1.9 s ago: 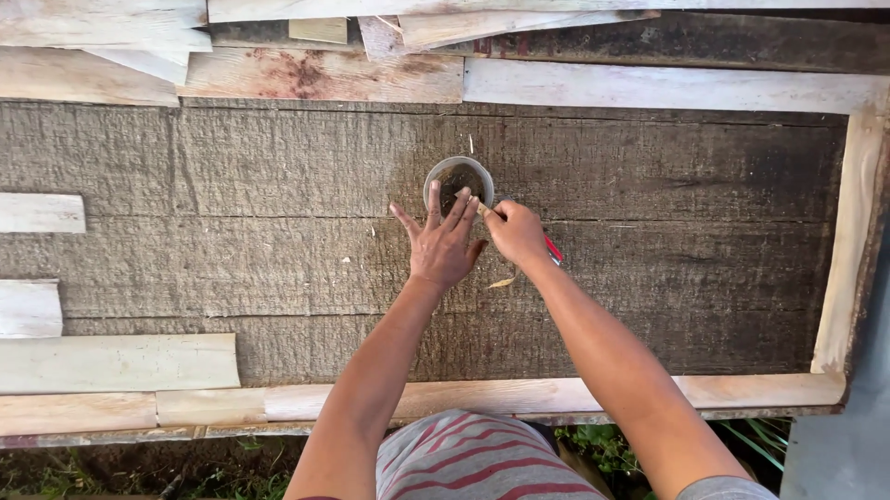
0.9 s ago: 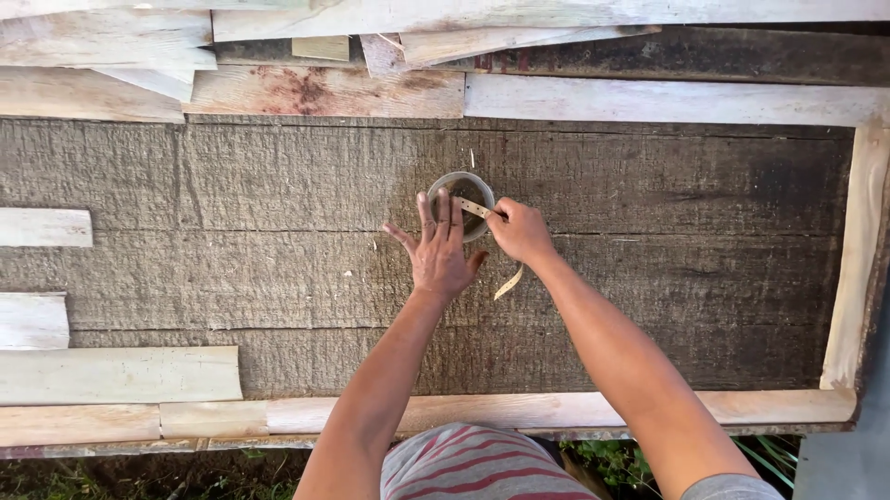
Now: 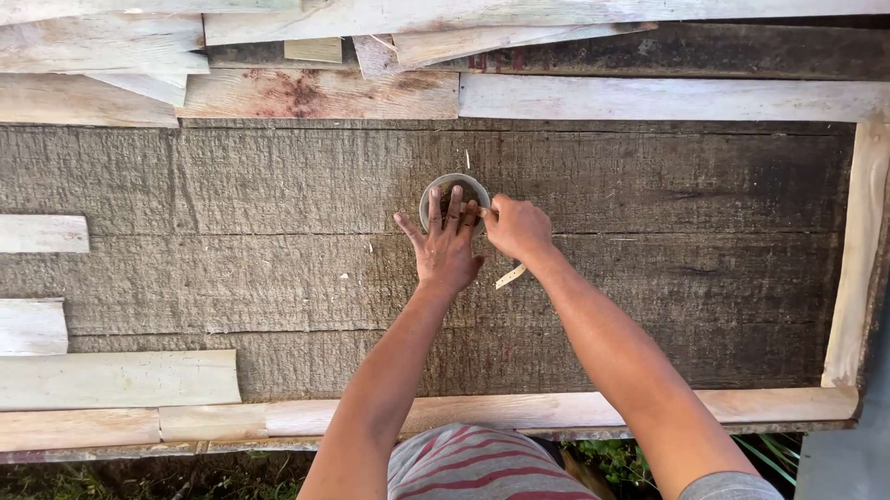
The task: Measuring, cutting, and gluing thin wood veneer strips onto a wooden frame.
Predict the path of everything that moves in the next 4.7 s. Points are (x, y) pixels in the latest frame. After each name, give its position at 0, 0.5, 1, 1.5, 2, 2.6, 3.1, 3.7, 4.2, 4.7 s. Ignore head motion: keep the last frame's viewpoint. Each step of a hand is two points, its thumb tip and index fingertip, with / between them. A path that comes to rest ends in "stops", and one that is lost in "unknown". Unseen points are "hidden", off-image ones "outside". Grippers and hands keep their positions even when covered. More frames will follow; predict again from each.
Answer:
perforated paper tape strip: (519, 269) (536, 216) (528, 146) (521, 136) (519, 144) (520, 131) (519, 124) (520, 127) (521, 129) (520, 143)
left hand: (483, 257)/(473, 204) (503, 246)/(474, 193) (456, 116)/(451, 82) (449, 122)/(439, 95) (453, 117)/(442, 74) (453, 117)/(446, 73) (455, 115)/(451, 74) (452, 115)/(467, 73) (450, 113)/(464, 72) (459, 113)/(462, 72)
right hand: (481, 217)/(491, 224) (536, 195)/(535, 204) (498, 86)/(502, 98) (483, 75)/(488, 90) (477, 86)/(484, 100) (482, 76)/(486, 87) (486, 70)/(486, 81) (486, 71)/(488, 82) (482, 71)/(487, 82) (483, 78)/(496, 95)

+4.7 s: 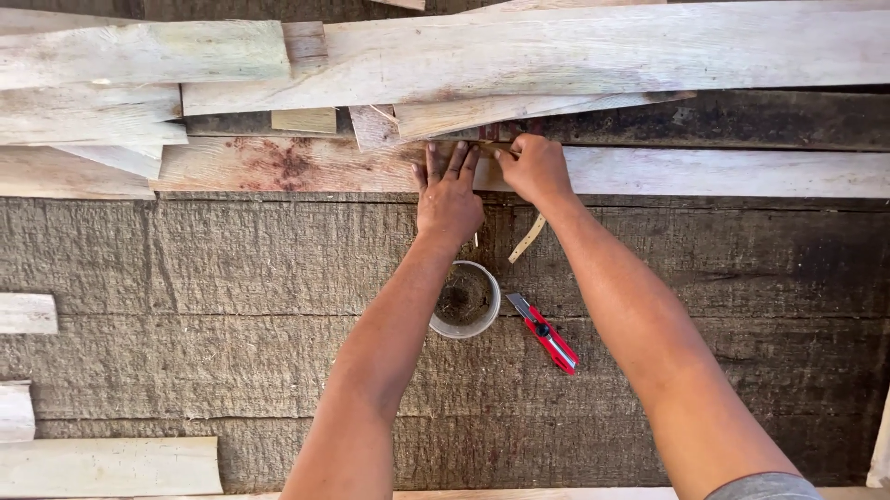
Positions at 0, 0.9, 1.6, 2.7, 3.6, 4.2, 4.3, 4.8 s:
perforated paper tape strip: (538, 222) (574, 159) (574, 159) (574, 159) (606, 183) (555, 172) (553, 170) (553, 237)
red utility knife: (544, 333) (528, 309) (503, 202) (486, 179) (545, 178) (509, 198) (507, 199) (542, 293)
left hand: (470, 198)/(474, 150) (468, 206)/(469, 159) (461, 200)/(477, 155) (458, 201)/(479, 156) (466, 197)/(451, 160) (461, 200)/(453, 157) (459, 200)/(456, 153) (409, 234)/(403, 216)
right hand: (498, 152)/(513, 172) (521, 325)/(538, 314) (490, 202)/(508, 184) (496, 184)/(494, 173) (535, 175)/(541, 168) (500, 205)/(509, 198) (494, 202)/(502, 197) (520, 259)/(518, 260)

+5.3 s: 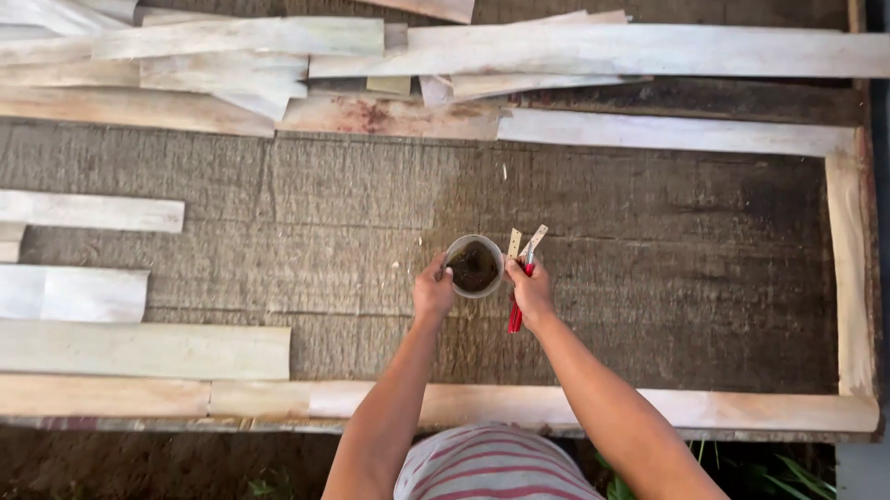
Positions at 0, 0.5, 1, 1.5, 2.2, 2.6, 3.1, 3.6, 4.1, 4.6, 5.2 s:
small clear plastic cup: (473, 267) (466, 334) (430, 337) (306, 266) (235, 229) stops
perforated paper tape strip: (528, 246) (509, 313) (473, 327) (333, 261) (270, 201) (261, 114) (258, 103) (261, 102) (258, 87) (258, 93) (253, 78)
red utility knife: (520, 299) (513, 360) (483, 364) (345, 303) (298, 237) (274, 148) (271, 127) (276, 125) (276, 112) (277, 110) (272, 97)
loose stack of pale veneer strips: (216, 62) (216, 62) (216, 62) (216, 62) (216, 62) (216, 62) (221, 55) (225, 60) (231, 53) (237, 51) (219, 17)
left hand: (445, 268)/(442, 254) (447, 356)/(433, 340) (413, 363)/(399, 348) (279, 287)/(276, 275) (176, 208)/(190, 215) (169, 84)/(192, 104) (181, 58)/(200, 80) (170, 65)/(178, 84) (150, 60)/(148, 78) (130, 60)/(108, 76) (118, 29)/(112, 36)
right hand: (509, 258)/(510, 261) (497, 330)/(499, 331) (464, 332)/(468, 333) (329, 269)/(337, 272) (277, 218)/(285, 218) (268, 103)/(273, 107) (271, 83)/(276, 87) (277, 82)/(282, 90) (276, 64)/(284, 72) (266, 67)/(273, 70) (260, 55)/(270, 59)

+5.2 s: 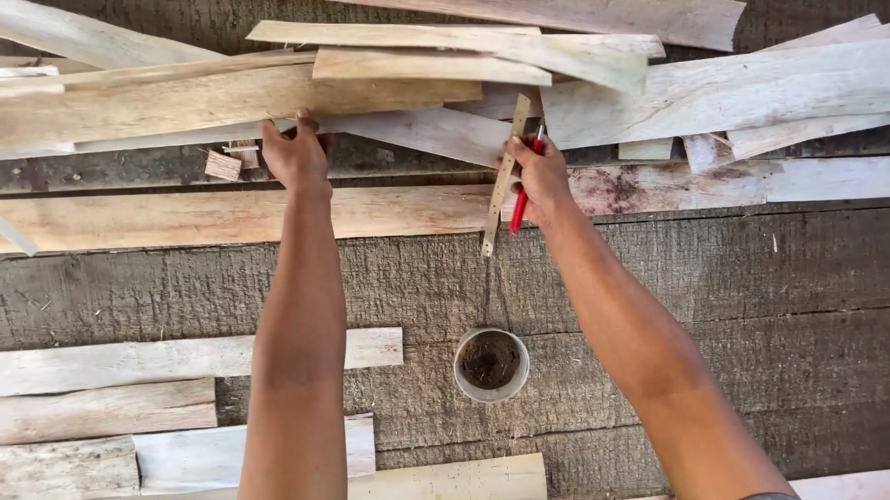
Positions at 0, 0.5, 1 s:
perforated paper tape strip: (503, 174) (517, 193) (518, 257)
red utility knife: (524, 194) (535, 207) (531, 276)
left hand: (293, 112)/(277, 118) (405, 152)/(400, 146) (442, 237)/(455, 200)
right hand: (510, 140)/(517, 142) (519, 155)/(526, 155) (523, 230)/(526, 231)

